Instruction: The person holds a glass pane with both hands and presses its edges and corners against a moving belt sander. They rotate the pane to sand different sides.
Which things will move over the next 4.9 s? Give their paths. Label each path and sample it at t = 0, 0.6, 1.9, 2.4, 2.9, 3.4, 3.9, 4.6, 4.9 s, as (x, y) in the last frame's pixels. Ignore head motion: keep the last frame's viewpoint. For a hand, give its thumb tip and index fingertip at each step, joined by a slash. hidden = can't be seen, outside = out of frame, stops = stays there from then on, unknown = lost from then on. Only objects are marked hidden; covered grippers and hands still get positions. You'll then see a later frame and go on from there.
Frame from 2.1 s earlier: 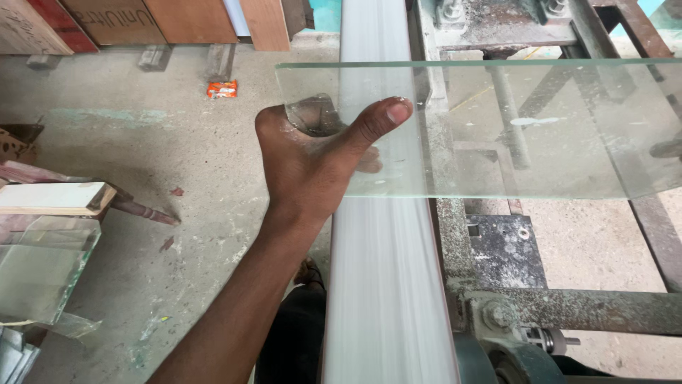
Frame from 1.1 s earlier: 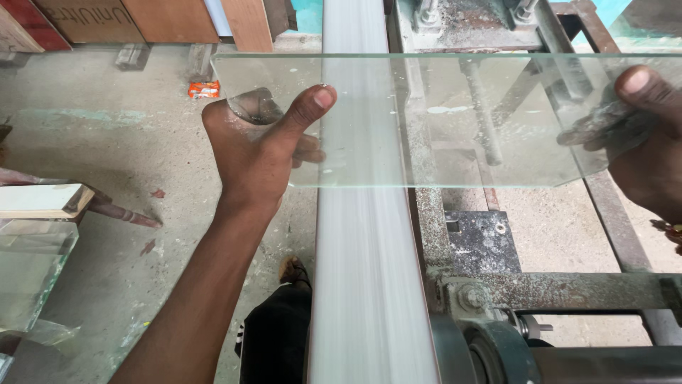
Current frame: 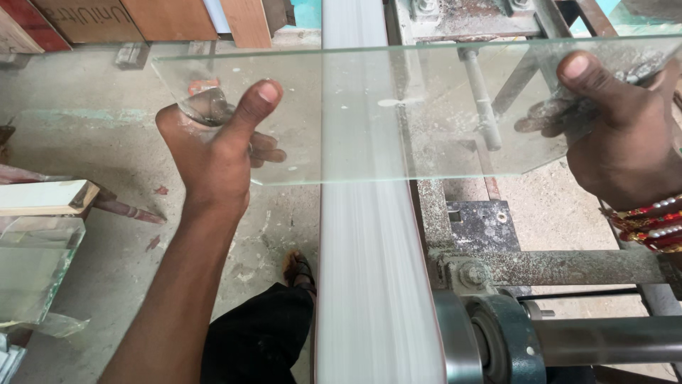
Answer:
clear glass pane: (397, 113) (355, 111) (315, 112) (289, 112) (279, 109) (261, 104) (249, 110) (243, 111) (237, 111)
left hand: (267, 86)/(257, 108) (225, 82)/(215, 97) (172, 71)/(164, 82) (149, 70)/(150, 81) (133, 72)/(118, 77) (109, 75)/(67, 81) (105, 79)/(61, 82) (96, 77)/(46, 82) (89, 73)/(40, 86)
right hand: (564, 67)/(560, 46) (525, 64)/(526, 69) (447, 64)/(462, 63) (423, 63)/(432, 67) (412, 67)/(423, 69) (393, 61)/(406, 68) (376, 62)/(385, 70) (366, 65)/(375, 70) (360, 61)/(371, 75)

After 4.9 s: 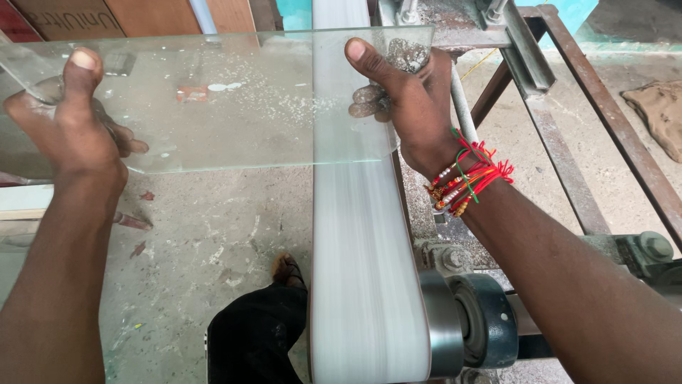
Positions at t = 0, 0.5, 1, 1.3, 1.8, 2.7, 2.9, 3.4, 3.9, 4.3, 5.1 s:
clear glass pane: (234, 101) (234, 99) (233, 100) (234, 99) (231, 98) (232, 95) (232, 96) (238, 92) (241, 98) (248, 99) (247, 99)
left hand: (89, 63)/(36, 78) (91, 59)/(58, 49) (75, 73)/(45, 60) (81, 87)/(38, 64) (77, 76)/(51, 67) (85, 62)/(46, 68) (85, 62)/(46, 65) (93, 58)/(41, 64) (98, 62)/(56, 77) (100, 58)/(56, 77) (99, 69)/(50, 74)
right hand: (353, 51)/(362, 67) (349, 49)/(359, 71) (352, 59)/(367, 65) (358, 62)/(376, 57) (344, 48)/(352, 62) (351, 42)/(365, 67) (350, 44)/(364, 66) (358, 39)/(373, 68) (360, 40)/(375, 69) (365, 43)/(376, 69) (374, 46)/(395, 63)

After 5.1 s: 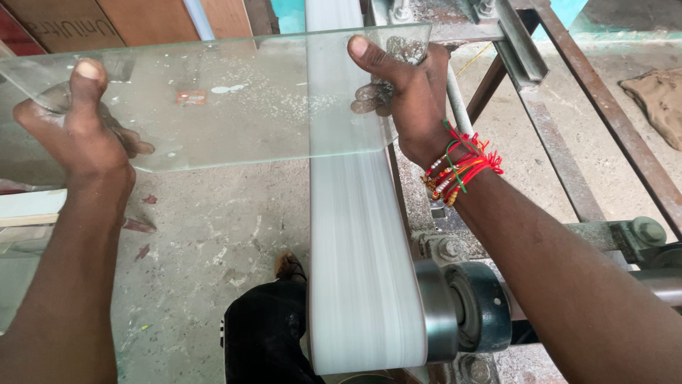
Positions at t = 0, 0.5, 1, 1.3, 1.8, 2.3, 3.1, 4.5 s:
left hand: (95, 78)/(48, 84) (101, 74)/(66, 94) (112, 77)/(73, 99) (110, 77)/(72, 99) (106, 78)/(64, 95) (96, 93)/(58, 96) (99, 77)/(66, 99) (103, 67)/(70, 95)
right hand: (357, 45)/(380, 61) (358, 47)/(384, 48) (362, 50)/(391, 50) (359, 52)/(384, 53) (363, 54)/(387, 56) (351, 46)/(365, 62) (357, 46)/(360, 52) (356, 42)/(380, 53)

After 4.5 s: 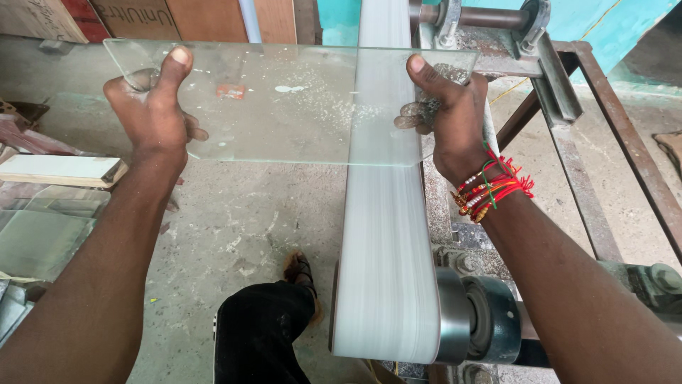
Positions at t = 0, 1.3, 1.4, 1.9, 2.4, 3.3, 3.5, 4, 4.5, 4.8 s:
clear glass pane: (296, 105) (389, 111) (405, 111) (463, 116) (480, 121) (317, 117) (309, 119) (294, 107) (292, 66) (280, 39)
left hand: (181, 53)/(144, 74) (285, 63)/(242, 78) (304, 62)/(265, 79) (376, 67)/(348, 99) (383, 77)/(346, 117) (203, 85)/(165, 100) (194, 91)/(159, 98) (181, 62)/(143, 79) (168, 25)/(97, 38) (245, 70)/(249, 86)
right hand: (415, 59)/(431, 72) (523, 71)/(521, 91) (539, 77)/(533, 95) (606, 88)/(583, 94) (622, 94)/(596, 111) (441, 72)/(462, 68) (427, 73)/(438, 80) (414, 66)/(419, 82) (440, 39)/(450, 60) (462, 20)/(436, 55)

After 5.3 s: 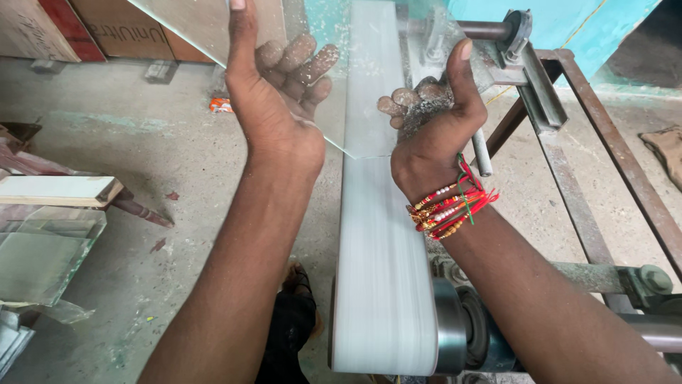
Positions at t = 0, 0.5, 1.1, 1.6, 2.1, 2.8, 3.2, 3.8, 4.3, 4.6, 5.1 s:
clear glass pane: (320, 48) (310, 46) (384, 59) (383, 69) (389, 75) (385, 73) (386, 73) (388, 74) (387, 76) (385, 75) (382, 78)
left hand: (234, 13)/(277, 46) outside/(257, 31) (380, 12)/(342, 63) (384, 23)/(343, 79) (388, 30)/(342, 86) (388, 25)/(353, 79) (386, 29)/(352, 80) (390, 31)/(354, 81) (387, 29)/(351, 81) (381, 30)/(352, 74) (379, 33)/(347, 80)
right hand: (473, 42)/(434, 74) (433, 29)/(443, 24) (382, 92)/(404, 81) (377, 101)/(387, 88) (380, 106)/(392, 93) (377, 105)/(388, 105) (379, 106)/(388, 96) (380, 107)/(391, 96) (380, 105)/(393, 97) (378, 104)/(387, 89) (376, 105)/(385, 95)

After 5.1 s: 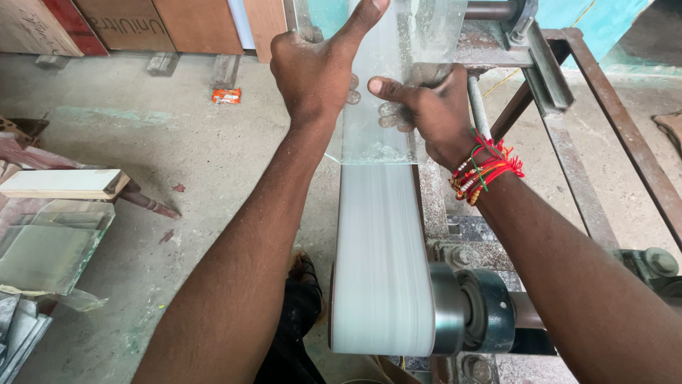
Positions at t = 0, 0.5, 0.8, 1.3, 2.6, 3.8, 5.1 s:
right hand: (373, 87)/(383, 77) (371, 86)/(382, 77) (372, 84)/(386, 79) (373, 87)/(385, 78) (376, 83)/(404, 64) (376, 82)/(420, 58) (375, 83)/(396, 66)

